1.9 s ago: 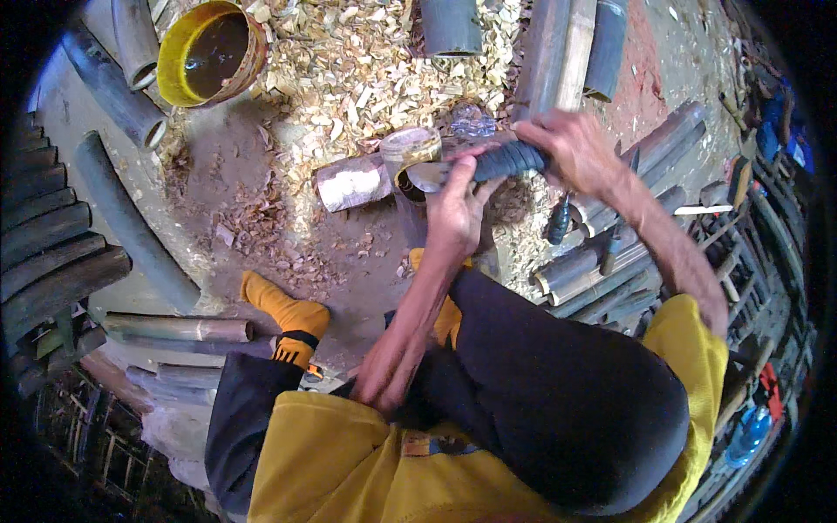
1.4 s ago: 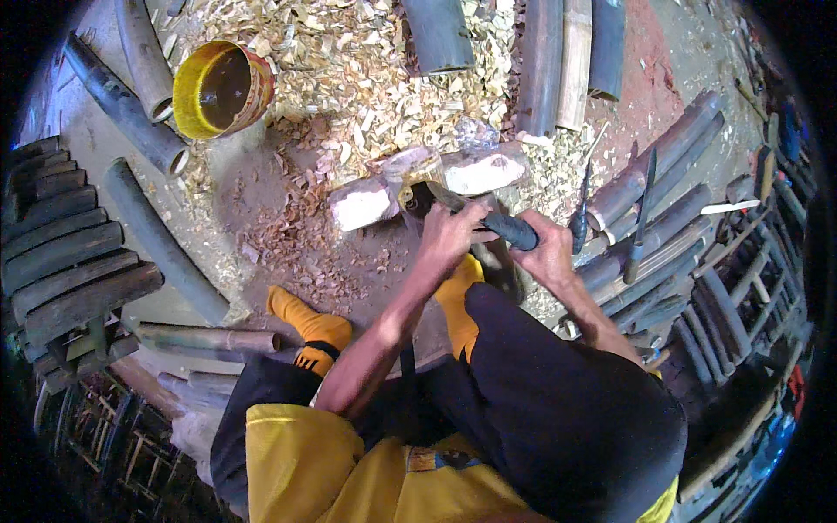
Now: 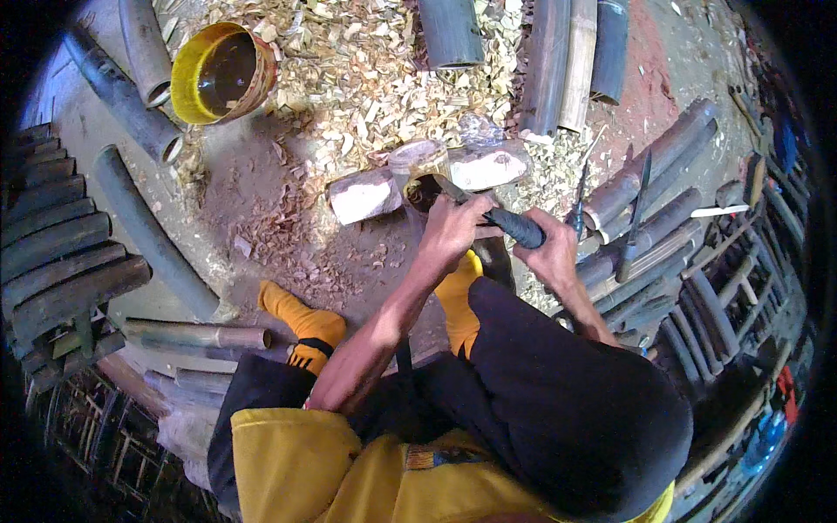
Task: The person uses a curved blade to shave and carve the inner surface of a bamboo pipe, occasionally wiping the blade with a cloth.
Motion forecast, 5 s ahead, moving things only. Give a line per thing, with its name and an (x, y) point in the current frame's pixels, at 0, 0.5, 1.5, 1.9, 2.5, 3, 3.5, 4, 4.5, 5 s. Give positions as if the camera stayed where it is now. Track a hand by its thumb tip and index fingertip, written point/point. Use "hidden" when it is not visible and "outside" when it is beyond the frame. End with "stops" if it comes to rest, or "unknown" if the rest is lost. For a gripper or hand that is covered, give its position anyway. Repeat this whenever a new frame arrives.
curved carving knife with dark wrapped handle: (494, 216) (465, 178) (499, 220) (414, 288) (348, 205) (344, 230) (358, 188) (342, 244) (430, 298) (341, 221)
left hand: (498, 216)/(498, 206) (449, 177)/(464, 167) (526, 281)/(498, 213) (428, 305)/(409, 279) (319, 225)/(320, 196) (330, 261)/(322, 236) (307, 192)/(312, 175) (318, 264)/(324, 237) (446, 315)/(426, 304) (306, 233)/(317, 202)
right hand: (526, 240)/(526, 216) (520, 167)/(514, 149) (518, 274)/(527, 227) (425, 288)/(397, 283) (360, 232)/(331, 209) (362, 254)/(326, 235) (359, 204)/(340, 164) (366, 256)/(337, 224) (434, 293)/(423, 293) (360, 216)/(334, 196)

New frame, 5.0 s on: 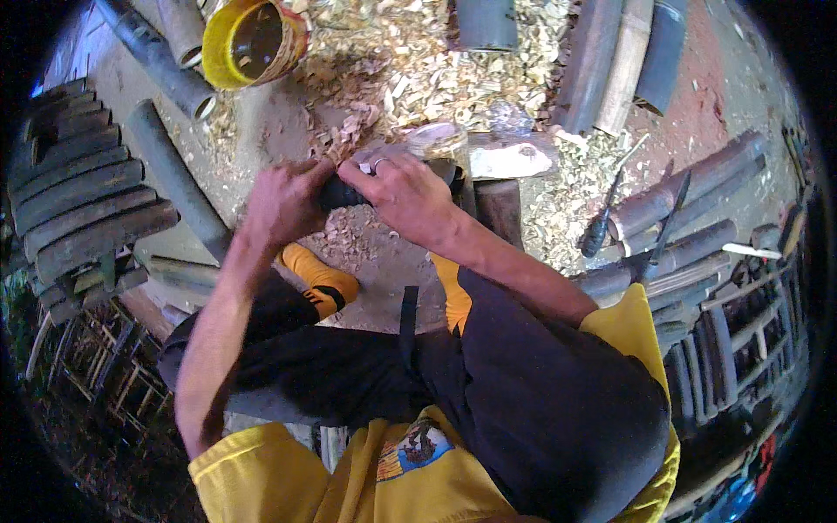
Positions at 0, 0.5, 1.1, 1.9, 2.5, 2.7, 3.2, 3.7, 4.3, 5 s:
curved carving knife with dark wrapped handle: (356, 192) (361, 231) (366, 200) (277, 41) (490, 212) (514, 195) (481, 156) (502, 171) (515, 194) (510, 199)
left hand: (321, 200)/(334, 171) (356, 249)/(354, 219) (343, 233)/(338, 216) (444, 275)/(426, 242) (492, 216)/(488, 202) (503, 187)/(508, 181) (455, 154)/(474, 143) (475, 168)/(492, 156) (502, 192)/(511, 182) (496, 194)/(508, 191)
right hand: (375, 189)/(350, 168) (381, 221)/(354, 212) (419, 222)/(413, 159) (280, 58)/(292, 48) (499, 246)/(513, 218) (542, 223)/(543, 193) (531, 146)/(521, 126) (563, 174)/(550, 147) (552, 222)/(551, 197) (542, 230)/(543, 206)

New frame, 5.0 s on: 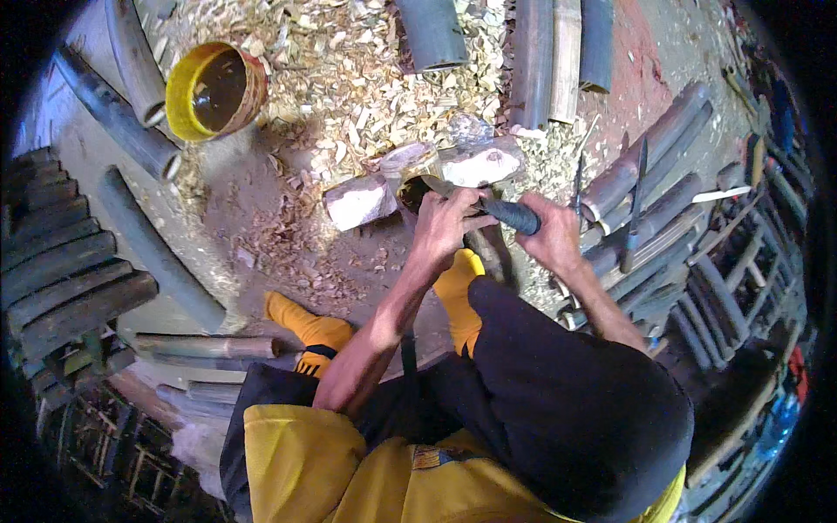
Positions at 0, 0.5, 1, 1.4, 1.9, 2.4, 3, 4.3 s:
curved carving knife with dark wrapped handle: (489, 205) (464, 187) (476, 187) (448, 172) (453, 238) (377, 269) (354, 200) (345, 217)
left hand: (476, 202)/(486, 197) (448, 182)/(462, 173) (453, 182)/(472, 176) (431, 202)/(456, 181) (450, 276)/(427, 234) (389, 280)/(373, 264) (322, 210)/(332, 184) (313, 232)/(314, 206)
right hand: (525, 228)/(521, 205) (519, 184)/(503, 155) (550, 193)/(537, 172) (503, 167)/(491, 149) (475, 271)/(452, 241) (397, 268)/(363, 260) (368, 219)/(347, 185) (364, 231)/(333, 192)

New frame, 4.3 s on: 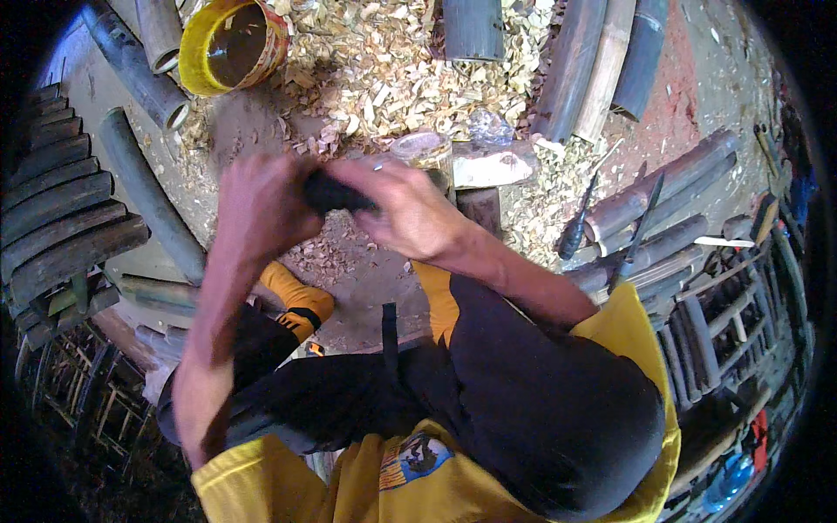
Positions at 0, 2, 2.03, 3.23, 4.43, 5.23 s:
curved carving knife with dark wrapped handle: (353, 196) (518, 166) (520, 165) (241, 18) (494, 203) (492, 208)
left hand: (317, 204)/(324, 177) (470, 186)/(442, 156) (469, 185)/(442, 155) (414, 259)/(404, 241) (480, 189)/(499, 183) (484, 199)/(500, 191)
right hand: (369, 214)/(346, 170) (493, 197)/(503, 180) (496, 198)/(505, 182) (269, 22)/(254, 12) (544, 184)/(495, 181) (541, 201)/(500, 188)

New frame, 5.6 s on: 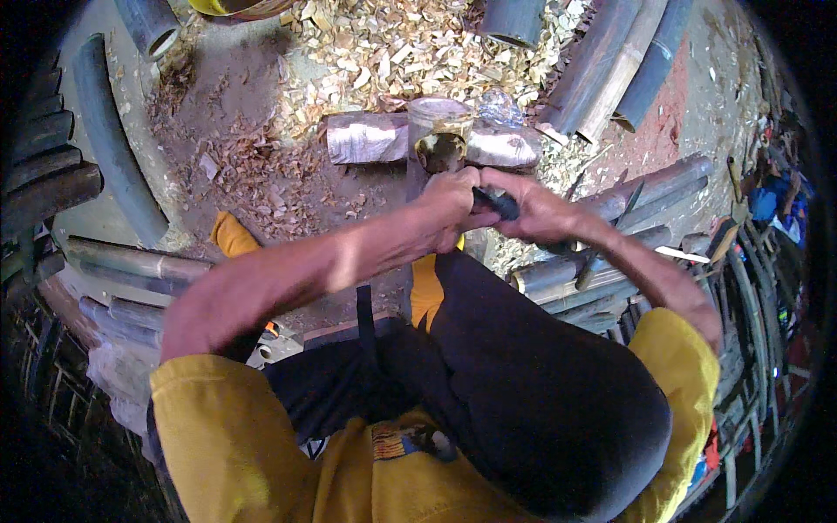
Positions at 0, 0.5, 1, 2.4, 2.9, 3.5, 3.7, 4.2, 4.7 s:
curved carving knife with dark wrapped handle: (484, 196) (498, 184) (450, 205) (344, 207) (343, 204) (344, 217) (349, 167) (404, 241) (508, 184)
left hand: (474, 172)/(485, 189) (494, 175)/(506, 167) (460, 181)/(457, 211) (294, 244)/(302, 193) (318, 233)/(322, 195) (327, 242)/(325, 210) (303, 196)/(301, 169) (417, 266)/(399, 241) (504, 172)/(522, 164)
right hand: (501, 234)/(473, 189) (547, 190)/(501, 165) (442, 243)/(447, 191) (339, 241)/(337, 183) (358, 219)/(343, 175) (364, 210)/(338, 188) (364, 188)/(348, 153) (457, 258)/(416, 249) (569, 193)/(520, 161)

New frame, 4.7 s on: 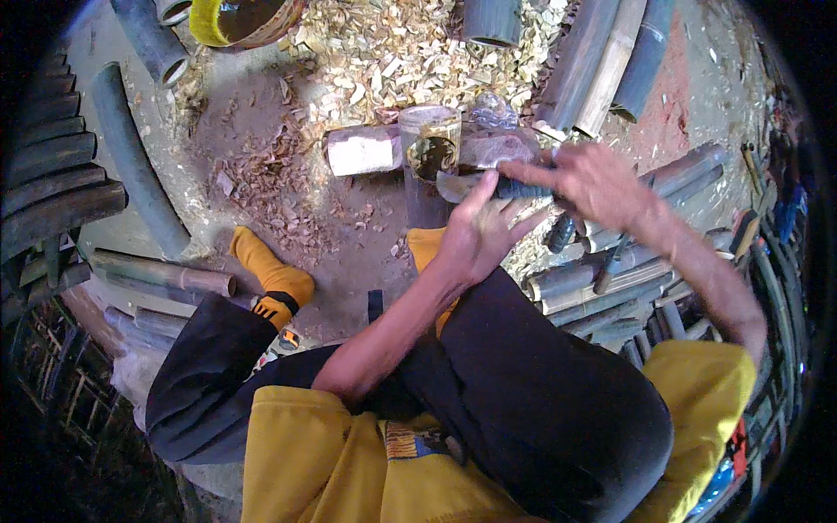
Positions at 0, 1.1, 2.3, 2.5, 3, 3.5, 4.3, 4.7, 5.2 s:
curved carving knife with dark wrapped handle: (501, 187) (477, 213) (453, 219) (454, 212) (633, 155) (653, 219) stops
left hand: (495, 175)/(516, 167) (474, 192)/(481, 209) (457, 195)/(460, 214) (454, 191)/(460, 206) (366, 202)/(367, 189) (392, 236)/(394, 228) (315, 217)/(319, 196) (149, 216)/(148, 192) (370, 268)/(372, 253)
right hand: (565, 191)/(510, 162) (495, 251)/(477, 208) (463, 257)/(456, 216) (459, 251)/(459, 214) (612, 155)/(628, 162) (646, 243)/(673, 201) outside outside (410, 488)/(355, 499)

